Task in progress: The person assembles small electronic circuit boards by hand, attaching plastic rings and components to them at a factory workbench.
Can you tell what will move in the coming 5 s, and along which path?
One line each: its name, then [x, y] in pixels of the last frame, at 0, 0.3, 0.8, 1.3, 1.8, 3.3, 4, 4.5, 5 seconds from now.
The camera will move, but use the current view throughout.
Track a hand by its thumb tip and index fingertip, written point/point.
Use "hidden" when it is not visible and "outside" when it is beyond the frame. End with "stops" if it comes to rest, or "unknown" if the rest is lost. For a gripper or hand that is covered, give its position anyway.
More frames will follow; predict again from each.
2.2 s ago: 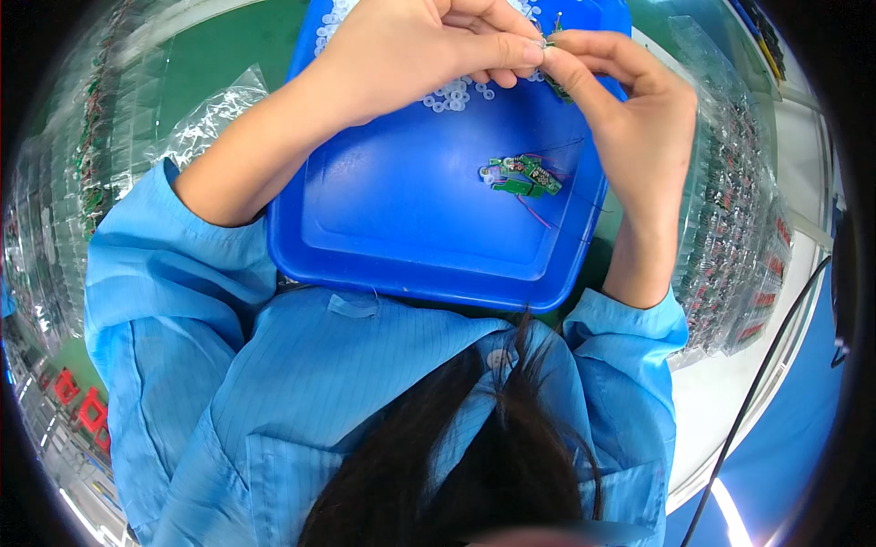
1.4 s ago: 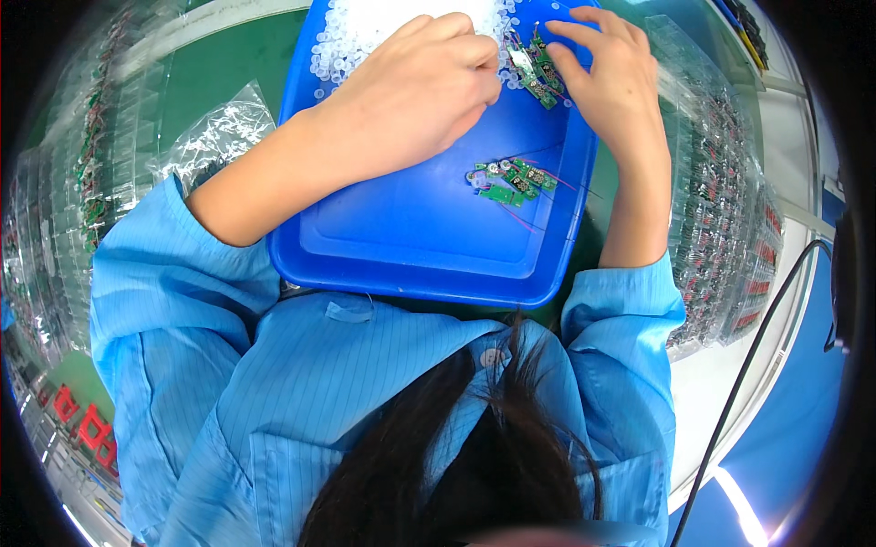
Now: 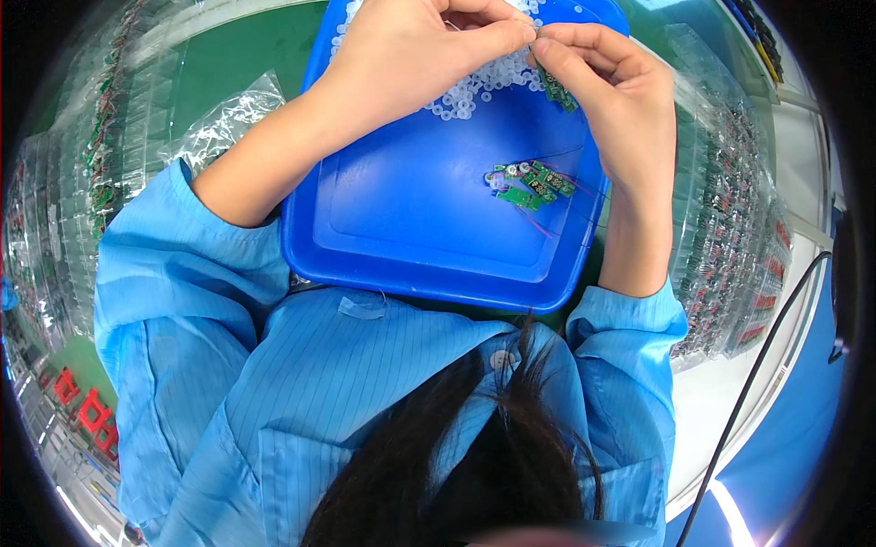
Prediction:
small green circuit board with wires: [556, 82] [563, 89] [554, 77] [552, 77] [582, 73] [586, 78] [580, 82] [583, 80] [590, 76]
small translucent plastic ring: hidden hidden [528, 39] [535, 39] [531, 27] [537, 37] [541, 46] stops
left hand: [529, 37]/[531, 41] [524, 51]/[521, 47] [522, 47]/[533, 43] [497, 43]/[508, 41] [487, 26]/[503, 31] [524, 43]/[548, 31] [525, 48]/[537, 37] [537, 52]/[555, 36] [539, 60]/[553, 39]
right hand: [545, 49]/[541, 33] [549, 54]/[542, 53] [563, 53]/[564, 44] [551, 53]/[557, 54] [563, 53]/[572, 54] [555, 63]/[565, 59] [558, 60]/[564, 54] [551, 61]/[558, 50] [572, 74]/[582, 74]

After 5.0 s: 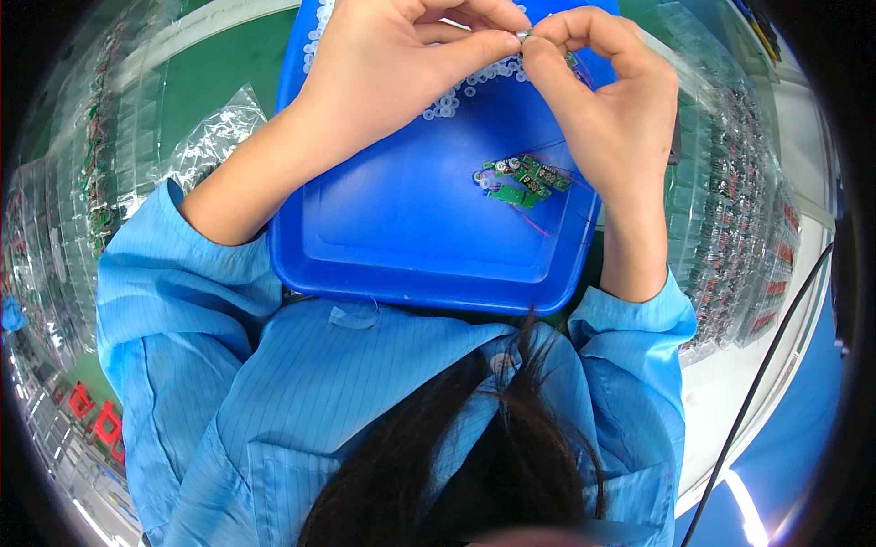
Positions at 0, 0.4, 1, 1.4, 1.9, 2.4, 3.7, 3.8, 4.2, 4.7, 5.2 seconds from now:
small green circuit board with wires: [571, 63] [559, 71] [545, 68] [545, 72] [530, 176] [547, 173] stops
small translucent plastic ring: [523, 37] [516, 39] [521, 35] [524, 29] [525, 158] hidden hidden hidden hidden hidden hidden
left hand: [519, 50]/[532, 26] [496, 55]/[510, 34] [498, 48]/[516, 32] [505, 37]/[520, 35] [484, 108]/[479, 95] [487, 82]/[475, 78] [500, 51]/[498, 48] [500, 50]/[505, 46] [490, 30]/[503, 15] [501, 57]/[532, 37] [504, 42]/[517, 30]
right hand: [552, 62]/[564, 61] [528, 49]/[532, 37] [544, 43]/[565, 29] [538, 55]/[542, 35] [551, 161]/[558, 148] [571, 37]/[576, 28] [522, 55]/[525, 50] [538, 49]/[543, 41] [533, 37]/[535, 36] [535, 41]/[544, 34] [540, 44]/[543, 32]

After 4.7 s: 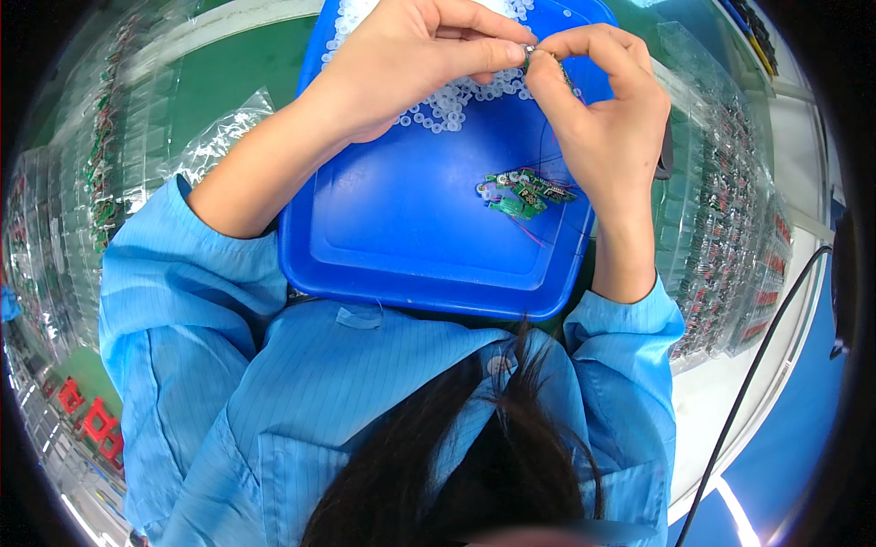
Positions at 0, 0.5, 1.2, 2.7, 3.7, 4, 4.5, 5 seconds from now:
small green circuit board with wires: [564, 75] [560, 78] [544, 93] [544, 172] stops
small green circuit board with wires: hidden hidden hidden [556, 72] [548, 99] [555, 84] [548, 96] [565, 92]
small translucent plastic ring: [528, 49] [527, 50] [532, 56] [514, 162] stops
small translucent plastic ring: hidden hidden hidden hidden hidden hidden [513, 41] [527, 57]
left hand: [509, 74]/[538, 55] [511, 59]/[524, 47] [520, 63]/[527, 48] [462, 106]/[453, 99] [510, 62]/[514, 61] [522, 74]/[531, 61] [491, 45]/[509, 44] [509, 58]/[521, 56]
right hand: [540, 59]/[548, 52] [545, 62]/[548, 50] [546, 65]/[555, 47] [577, 77]/[589, 73] [533, 71]/[525, 68] [533, 70]/[531, 70] [544, 67]/[549, 68] [539, 67]/[544, 64]

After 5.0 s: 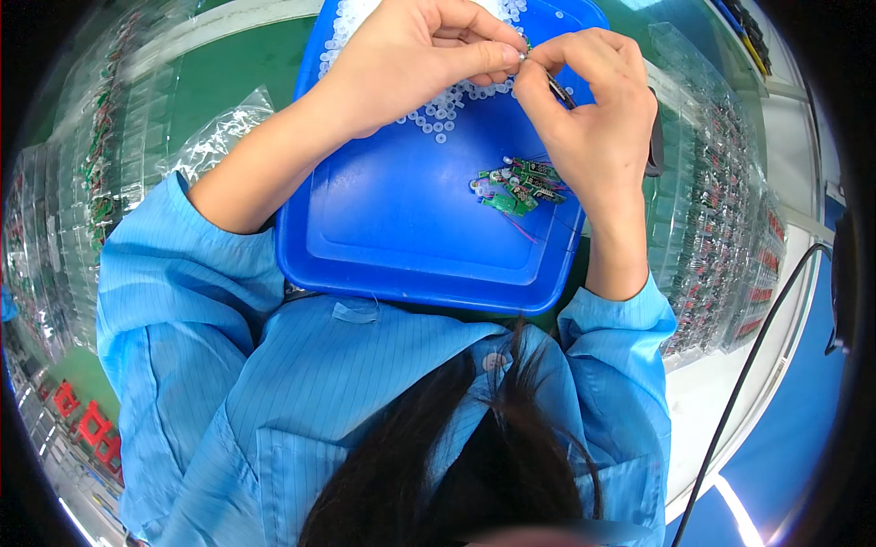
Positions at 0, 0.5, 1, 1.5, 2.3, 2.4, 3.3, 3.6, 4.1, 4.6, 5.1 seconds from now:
small green circuit board with wires: [558, 90] [562, 94] [538, 95] [526, 178] [543, 173] [543, 173] [543, 173] [543, 173] [543, 173] hidden hidden
small green circuit board with wires: hidden hidden hidden [540, 95] [550, 94] [550, 95] [547, 81] [551, 81] [544, 73] [542, 97] [558, 104]
left hand: [504, 58]/[515, 56] [505, 61]/[514, 49] [511, 61]/[523, 52] [449, 155]/[466, 136] [495, 77]/[507, 75] [494, 74]/[508, 71] [494, 58]/[500, 56] [494, 58]/[500, 57] [516, 78]/[523, 64] [523, 61]/[517, 47] [507, 97]/[506, 96]
right hand: [533, 67]/[538, 64] [531, 64]/[539, 57] [534, 64]/[541, 48] [535, 181]/[553, 167] [537, 72]/[549, 66] [538, 72]/[548, 67] [534, 77]/[535, 57] [539, 75]/[542, 56] [544, 82]/[537, 39] [528, 67]/[521, 60] [537, 65]/[535, 59]

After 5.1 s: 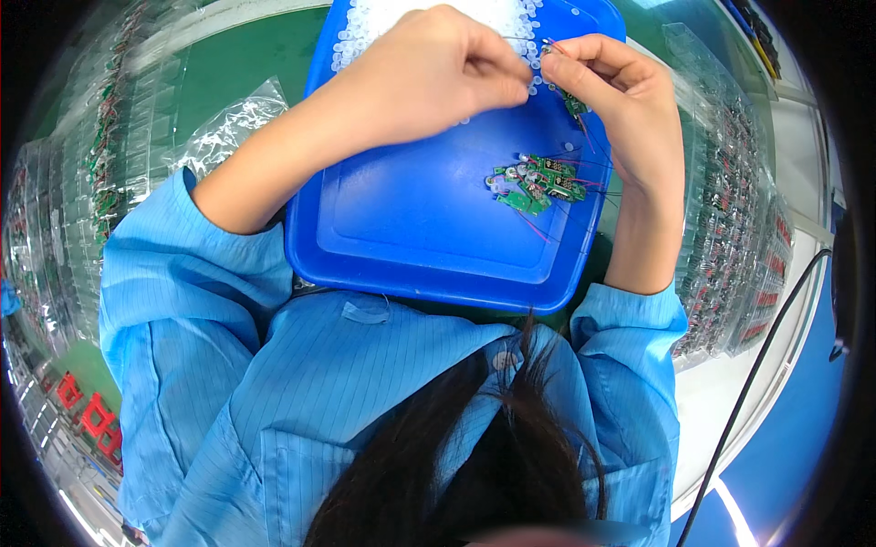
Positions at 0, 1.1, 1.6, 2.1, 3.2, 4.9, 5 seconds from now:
small green circuit board with wires: [574, 101] [568, 101] [584, 75] [580, 77] [571, 102] [556, 174] [556, 174]
small translucent plastic ring: hidden [524, 32] [524, 35] [538, 49] [542, 51] hidden hidden
left hand: [523, 93]/[521, 91] [504, 40]/[509, 47] [500, 31]/[525, 32] [526, 72]/[564, 63] [535, 71]/[547, 56] [515, 65]/[526, 66] [514, 46]/[523, 53]
right hand: [553, 62]/[550, 55] [555, 53]/[559, 59] [553, 58]/[560, 56] [550, 57]/[561, 50] [554, 59]/[565, 46] stops

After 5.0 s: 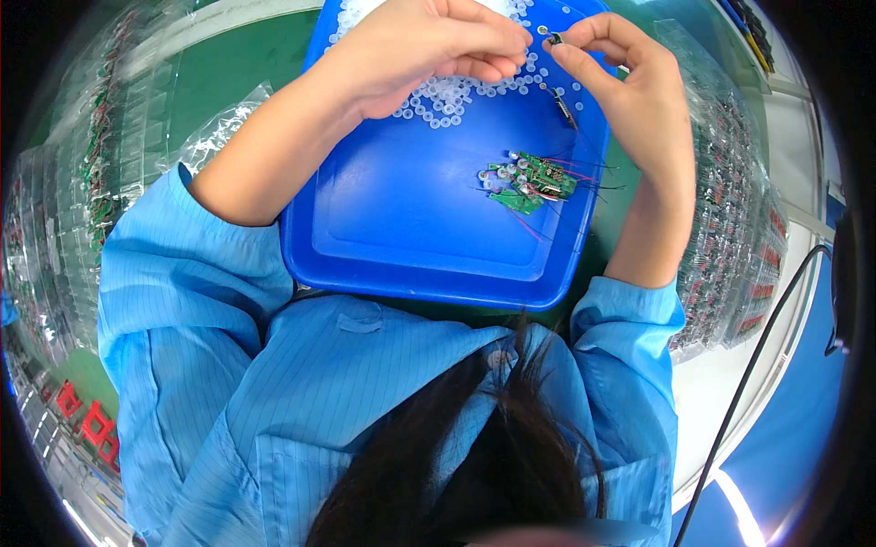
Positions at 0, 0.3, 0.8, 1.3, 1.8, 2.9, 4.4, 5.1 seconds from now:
small green circuit board with wires: [556, 40] [546, 50] [564, 97] [572, 92] [578, 83] [570, 87] [561, 73] [549, 175]
left hand: [506, 46]/[515, 54] [510, 37]/[513, 48] [519, 65]/[513, 64] [502, 30]/[520, 30] [516, 39]/[528, 35] [516, 41]/[527, 32] [524, 52]/[539, 40] [514, 112]/[519, 101]
right hand: [556, 50]/[560, 42] [551, 63]/[559, 48] [537, 71]/[535, 68] [557, 60]/[563, 62] [561, 49]/[566, 50] [559, 51]/[567, 48] [560, 48]/[563, 26] [568, 115]/[578, 98]

